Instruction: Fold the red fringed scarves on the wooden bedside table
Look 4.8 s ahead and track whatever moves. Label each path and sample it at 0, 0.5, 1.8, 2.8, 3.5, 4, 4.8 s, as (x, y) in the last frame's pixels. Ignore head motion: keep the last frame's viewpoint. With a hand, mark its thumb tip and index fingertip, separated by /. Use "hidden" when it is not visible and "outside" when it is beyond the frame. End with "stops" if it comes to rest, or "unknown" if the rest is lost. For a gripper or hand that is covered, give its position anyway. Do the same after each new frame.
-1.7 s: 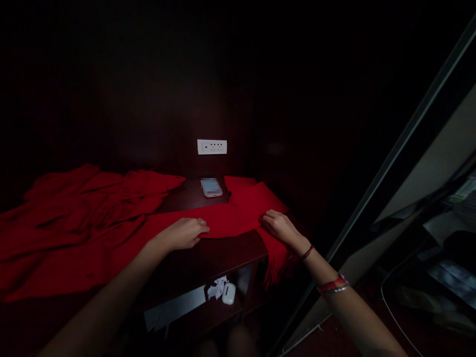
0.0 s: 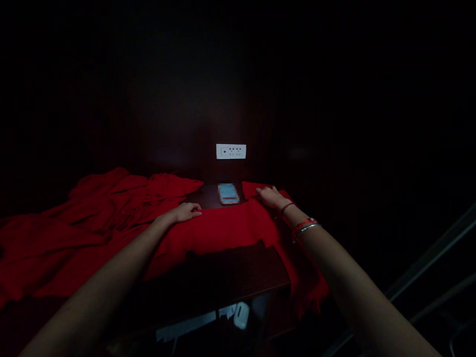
left hand: (201, 212)/(199, 213) (211, 251)/(219, 233) (208, 247)/(209, 249) (211, 253)/(216, 254) (212, 253)/(217, 254) (223, 263)/(222, 253) (227, 252)/(227, 253)
right hand: (259, 196)/(258, 196) (241, 239)/(235, 228) (266, 240)/(260, 242) (247, 257)/(241, 250) (249, 247)/(246, 246) (252, 245)/(247, 241) (260, 243)/(255, 240)

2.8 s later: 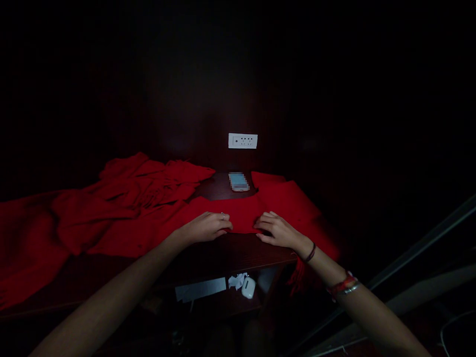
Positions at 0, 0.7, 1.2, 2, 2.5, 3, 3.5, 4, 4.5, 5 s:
long red fringed scarf: (227, 209) (226, 209) (225, 209) (225, 210) (225, 210) (223, 209) (222, 208) (220, 213) (215, 214) (213, 218)
left hand: (227, 231)/(231, 231) (228, 231)/(232, 232) (238, 239)/(235, 231) (240, 231)/(240, 232) (241, 233)/(240, 234) (236, 231)/(235, 231) (234, 230)/(232, 230) (218, 234)/(217, 235) (207, 231)/(211, 229) (194, 239)/(198, 238)
right hand: (259, 236)/(253, 230) (261, 228)/(257, 228) (263, 226)/(258, 223) (270, 225)/(265, 223) (262, 232)/(258, 230) (256, 231)/(254, 231) (251, 231)/(251, 232) (242, 232)/(242, 233) (236, 232)/(234, 232) (232, 231)/(234, 235)

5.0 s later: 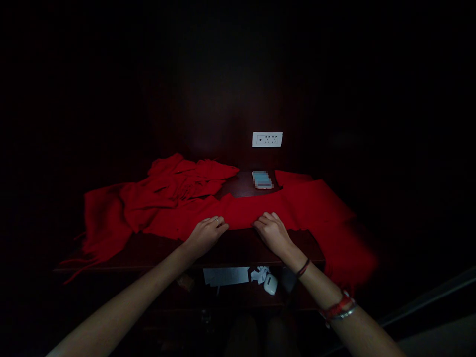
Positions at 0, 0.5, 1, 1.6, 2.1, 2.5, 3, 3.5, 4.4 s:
long red fringed scarf: (238, 212) (238, 212) (237, 210) (231, 214) (226, 214) (222, 214) stops
left hand: (222, 230)/(225, 230) (230, 231)/(227, 231) (231, 229)/(231, 232) (210, 230)/(214, 230) (199, 232)/(207, 228) (180, 229)/(192, 222) (166, 228)/(180, 221) (175, 239)/(183, 238) (212, 241)/(216, 232)
right hand: (257, 227)/(258, 230) (245, 228)/(246, 232) (242, 232)/(242, 231) (237, 233)/(237, 229) (238, 227)/(237, 231) (238, 226)/(236, 229) (240, 226)/(238, 229) stops

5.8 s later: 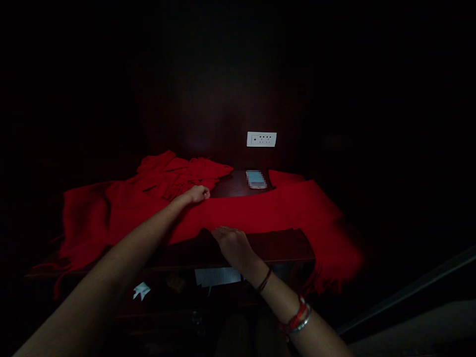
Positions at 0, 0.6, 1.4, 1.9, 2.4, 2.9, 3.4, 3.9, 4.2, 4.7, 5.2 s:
left hand: (207, 198)/(210, 200) (197, 228)/(205, 211) (220, 233)/(224, 230) (225, 231)/(226, 233) (227, 231)/(229, 233) (230, 234)/(226, 235) (231, 233)/(232, 232) (230, 232)/(227, 235) (231, 236)/(229, 236) (213, 227)/(220, 213) (206, 242)/(217, 220)
right hand: (219, 239)/(211, 233) (233, 242)/(226, 234) (263, 232)/(255, 227) (262, 231)/(259, 232) (263, 228)/(260, 229) (249, 231)/(251, 233) (250, 230)/(251, 233) (242, 231)/(244, 234) (243, 233)/(243, 233) (238, 233)/(239, 237) (234, 237)/(228, 231)

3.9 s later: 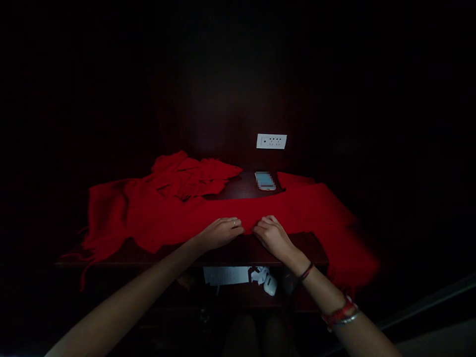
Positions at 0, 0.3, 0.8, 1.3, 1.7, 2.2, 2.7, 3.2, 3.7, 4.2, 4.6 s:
long red fringed scarf: (237, 209) (236, 209) (236, 217) (234, 215) (232, 215) (229, 218) (227, 216) (225, 216) (219, 218) (222, 219) (217, 207)
left hand: (241, 232)/(238, 234) (242, 236)/(240, 236) (224, 226)/(230, 213) (217, 241)/(228, 220) (211, 232)/(224, 225) (200, 240)/(209, 239) (221, 207)/(218, 208) (209, 206)/(206, 205) (207, 200)/(203, 202) (215, 206)/(208, 206) (225, 183)/(224, 184)
right hand: (253, 232)/(254, 235) (254, 233)/(254, 234) (249, 234)/(250, 237) (245, 238)/(239, 231) (244, 232)/(242, 234) (244, 238)/(242, 239) (235, 237)/(233, 238) (225, 242)/(224, 244) (221, 241)/(218, 242) (230, 240)/(229, 241) (245, 222)/(238, 215)

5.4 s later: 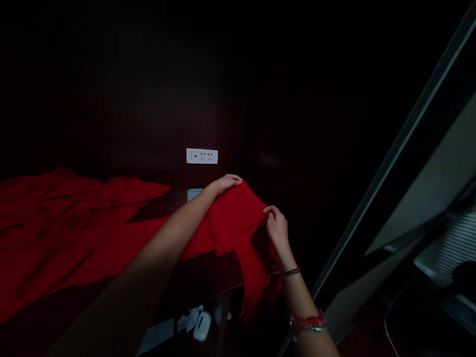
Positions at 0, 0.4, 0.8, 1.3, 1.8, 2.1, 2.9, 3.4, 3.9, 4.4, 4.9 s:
long red fringed scarf: (197, 236) (172, 237) (153, 240) (140, 244) (141, 242) (142, 243) (140, 243) (144, 243) (146, 243) (143, 248) (139, 241)
left hand: (242, 183)/(245, 183) (246, 197)/(246, 192) (202, 255)/(208, 234) (190, 250)/(198, 245) (189, 251)/(191, 251) (191, 249)/(197, 250) (189, 249)/(196, 251) (194, 250)/(202, 234) (196, 268)/(204, 247) (196, 253)/(201, 254) (196, 224)/(204, 222)
right hand: (271, 215)/(263, 213) (271, 228)/(265, 226) (271, 230)/(264, 223) (226, 242)/(225, 238) (232, 244)/(231, 242) (227, 248)/(225, 241) (241, 234)/(239, 233) (256, 233)/(254, 233) (255, 235)/(251, 232) (239, 241)/(235, 238) (241, 221)/(242, 223)

